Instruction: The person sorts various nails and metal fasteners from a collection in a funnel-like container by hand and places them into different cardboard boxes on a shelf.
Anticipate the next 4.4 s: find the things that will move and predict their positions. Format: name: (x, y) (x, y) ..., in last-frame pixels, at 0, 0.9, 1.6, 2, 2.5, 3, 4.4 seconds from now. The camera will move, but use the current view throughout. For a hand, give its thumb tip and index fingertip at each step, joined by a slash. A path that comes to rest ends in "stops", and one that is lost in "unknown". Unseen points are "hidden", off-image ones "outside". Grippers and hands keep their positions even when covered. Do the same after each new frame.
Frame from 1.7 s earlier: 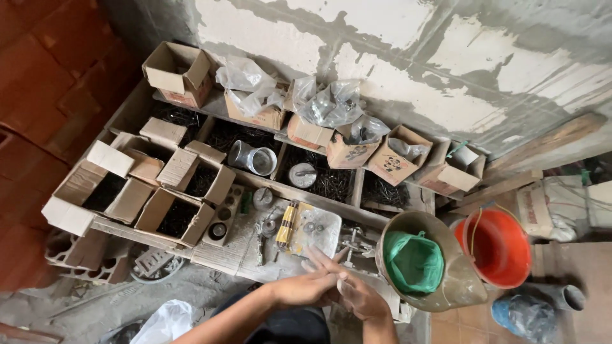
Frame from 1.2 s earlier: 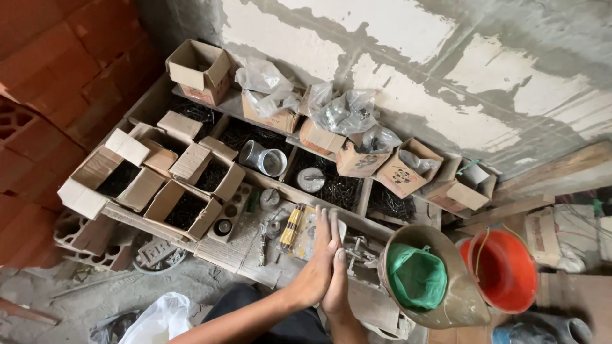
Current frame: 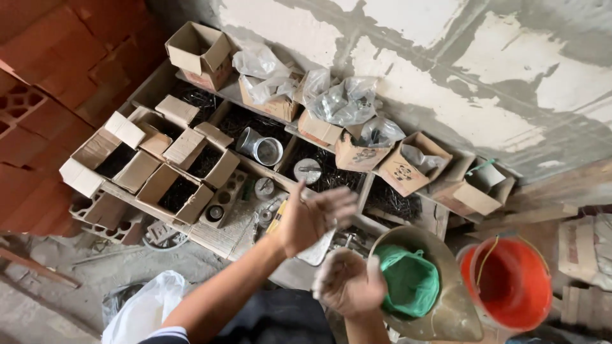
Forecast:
left hand: (305, 175)/(351, 192) (344, 186)/(379, 197) (289, 170)/(317, 173) (293, 148)/(297, 150) (296, 122)/(291, 111) (276, 133)/(279, 127) (279, 185)/(285, 183)
right hand: (376, 258)/(334, 255) (353, 215)/(333, 205) (340, 187)/(336, 176) (303, 195)/(291, 182) (307, 174)/(301, 165) (335, 178)/(311, 184) (330, 191)/(336, 188)

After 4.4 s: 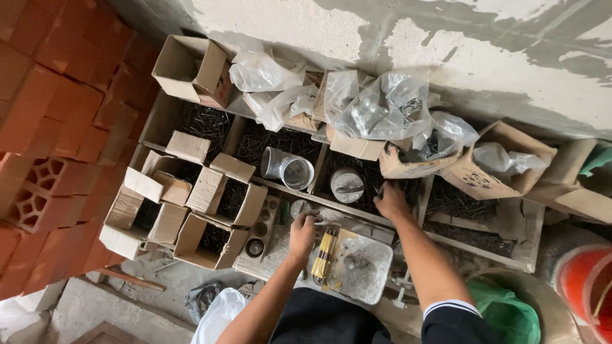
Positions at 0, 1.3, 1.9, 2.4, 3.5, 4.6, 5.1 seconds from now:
left hand: (313, 219)/(320, 212) (371, 231)/(376, 229) (363, 208)/(361, 207) (380, 197)/(370, 194) (370, 204)/(362, 205) (434, 262)/(428, 267) (458, 300)/(451, 302)
right hand: (375, 197)/(382, 192) (475, 324)/(481, 318) (491, 337)/(497, 338) outside (476, 320)/(478, 319) (439, 281)/(437, 276) (483, 323)/(479, 330)

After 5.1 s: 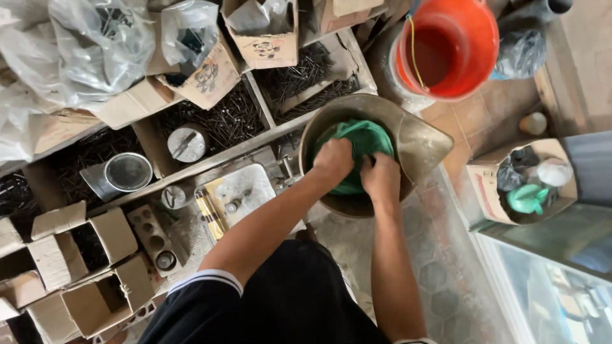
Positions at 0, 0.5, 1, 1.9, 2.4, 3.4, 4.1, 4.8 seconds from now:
left hand: (345, 153)/(343, 159) (224, 116)/(228, 118) (232, 140)/(232, 141) (229, 127)/(229, 134) (350, 159)/(346, 161) (211, 139)/(212, 137) (218, 133)/(215, 132) (198, 120)/(192, 118)
right hand: (365, 155)/(369, 162) (242, 123)/(247, 119) (226, 121)/(236, 117) (305, 122)/(312, 115) (357, 155)/(366, 156) (229, 125)/(235, 120) (224, 119)/(240, 120) (226, 114)/(235, 116)

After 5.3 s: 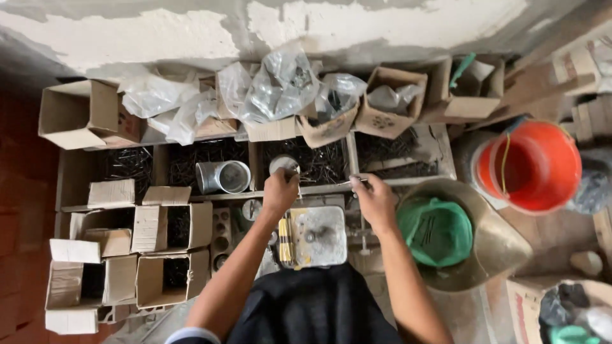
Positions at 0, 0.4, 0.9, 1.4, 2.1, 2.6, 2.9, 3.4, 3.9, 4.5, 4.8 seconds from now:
few steel nails: (298, 183) (387, 216) (433, 230) hidden hidden hidden hidden hidden hidden hidden hidden
few steel nails: (357, 182) (417, 230) (445, 247) hidden hidden hidden hidden hidden hidden hidden hidden
left hand: (296, 176)/(293, 175) (376, 211)/(373, 210) (431, 242)/(426, 237) (423, 243)/(418, 246) (258, 238)/(258, 240) (267, 234)/(268, 232) (267, 232)/(266, 231) (261, 241)/(258, 246) (277, 219)/(277, 217) (301, 207)/(301, 212) (299, 215)/(300, 220)
right hand: (352, 180)/(354, 177) (431, 234)/(431, 227) (452, 250)/(458, 246) (446, 235)/(449, 232) (305, 222)/(301, 220) (313, 229)/(311, 226) (317, 234)/(316, 233) (319, 243)/(318, 239) (313, 229)/(309, 227) (321, 199)/(328, 200) (319, 198)/(328, 198)

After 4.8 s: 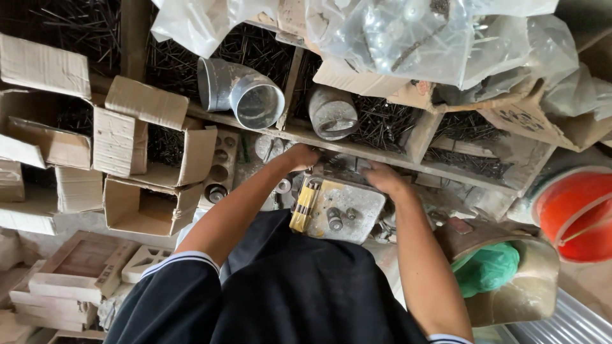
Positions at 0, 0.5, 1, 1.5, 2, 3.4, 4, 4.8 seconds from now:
left hand: (317, 153)/(314, 154) (314, 155)/(310, 157) (311, 149)/(312, 153) (300, 174)/(302, 161) (289, 184)/(293, 171) (373, 250)/(367, 250) (365, 174)/(368, 159) (379, 135)/(361, 112)
right hand: (360, 172)/(367, 165) (355, 169)/(362, 169) (352, 168)/(361, 168) (360, 169)/(365, 164) (381, 175)/(388, 169) (517, 290)/(509, 283) (396, 160)/(400, 149) (373, 129)/(377, 106)

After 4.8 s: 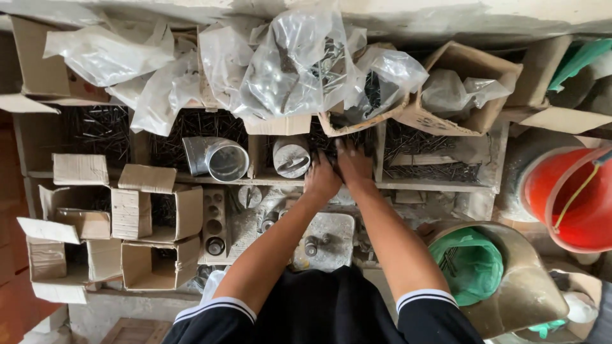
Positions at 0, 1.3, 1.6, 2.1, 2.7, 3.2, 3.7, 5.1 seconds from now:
bunch of steel nails: hidden (369, 159) (369, 156) (403, 189) (475, 282) (468, 270) hidden hidden
few long steel nails: hidden hidden (332, 160) (346, 181) (411, 259) (421, 277) (418, 278) hidden
left hand: (336, 167)/(320, 152) (330, 158)/(330, 155) (322, 160)/(322, 159) (329, 189)/(333, 184) (395, 256)/(395, 252) (404, 275)/(405, 268) (403, 275)/(405, 268) (341, 221)/(340, 215)
right hand: (345, 165)/(343, 146) (365, 157)/(367, 157) (370, 160)/(370, 158) (403, 198)/(405, 190) (478, 293)/(481, 286) (464, 268)/(468, 262) (475, 280)/(473, 273) (398, 235)/(400, 214)

